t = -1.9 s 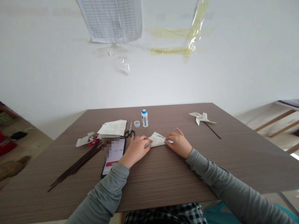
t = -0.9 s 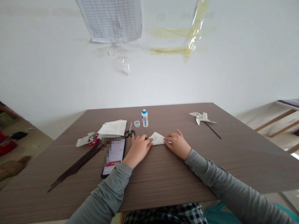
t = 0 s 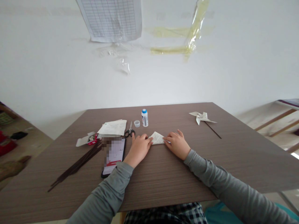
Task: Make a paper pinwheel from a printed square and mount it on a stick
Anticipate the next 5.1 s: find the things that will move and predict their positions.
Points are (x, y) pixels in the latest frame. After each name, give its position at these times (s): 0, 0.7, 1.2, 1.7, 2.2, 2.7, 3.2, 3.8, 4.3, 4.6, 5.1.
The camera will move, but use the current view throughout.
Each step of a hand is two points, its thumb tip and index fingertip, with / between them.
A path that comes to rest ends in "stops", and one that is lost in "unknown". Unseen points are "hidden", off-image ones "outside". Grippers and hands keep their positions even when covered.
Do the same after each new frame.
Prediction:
left hand: (149, 142)/(153, 141) (149, 142)/(152, 141) (149, 142)/(153, 141) (151, 141)/(152, 142) (153, 141)/(152, 141) (153, 141)/(155, 136) (153, 142)/(154, 134) (156, 142)/(154, 134) (154, 143)/(153, 134) (149, 144)/(151, 136) (141, 145)/(147, 138)

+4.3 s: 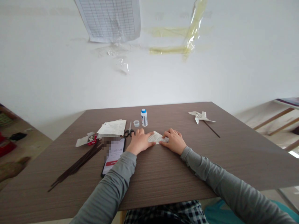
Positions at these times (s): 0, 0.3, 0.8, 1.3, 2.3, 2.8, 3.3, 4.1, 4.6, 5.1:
left hand: (154, 142)/(153, 133) (149, 143)/(150, 135) (141, 144)/(147, 138) (139, 141)/(147, 136) (151, 145)/(153, 137) (150, 145)/(152, 137) (150, 145)/(152, 137) (150, 145)/(153, 139) (153, 144)/(155, 141) (155, 145)/(154, 140)
right hand: (160, 142)/(162, 139) (161, 142)/(162, 139) (161, 142)/(162, 139) (162, 141)/(163, 139) (160, 142)/(162, 139) (165, 141)/(164, 135) (172, 139)/(168, 132) (164, 141)/(159, 138) (160, 144)/(159, 138) (159, 144)/(158, 137)

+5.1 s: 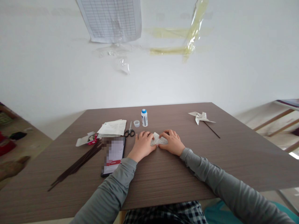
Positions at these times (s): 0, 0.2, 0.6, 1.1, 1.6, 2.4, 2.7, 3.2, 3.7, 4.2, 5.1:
left hand: (155, 145)/(154, 140) (153, 146)/(154, 140) (149, 146)/(150, 140) (142, 147)/(148, 140) (139, 148)/(146, 142) (151, 145)/(150, 140) (155, 145)/(150, 138) (151, 146)/(148, 140) (143, 147)/(146, 143) (140, 147)/(146, 143) (142, 145)/(148, 139)
right hand: (159, 145)/(158, 138) (161, 145)/(158, 138) (165, 145)/(161, 137) (172, 144)/(165, 137) (174, 144)/(166, 138) (160, 145)/(163, 140) (159, 145)/(163, 140) (163, 145)/(163, 138) (170, 144)/(166, 137) (175, 144)/(168, 137) (169, 141)/(166, 137)

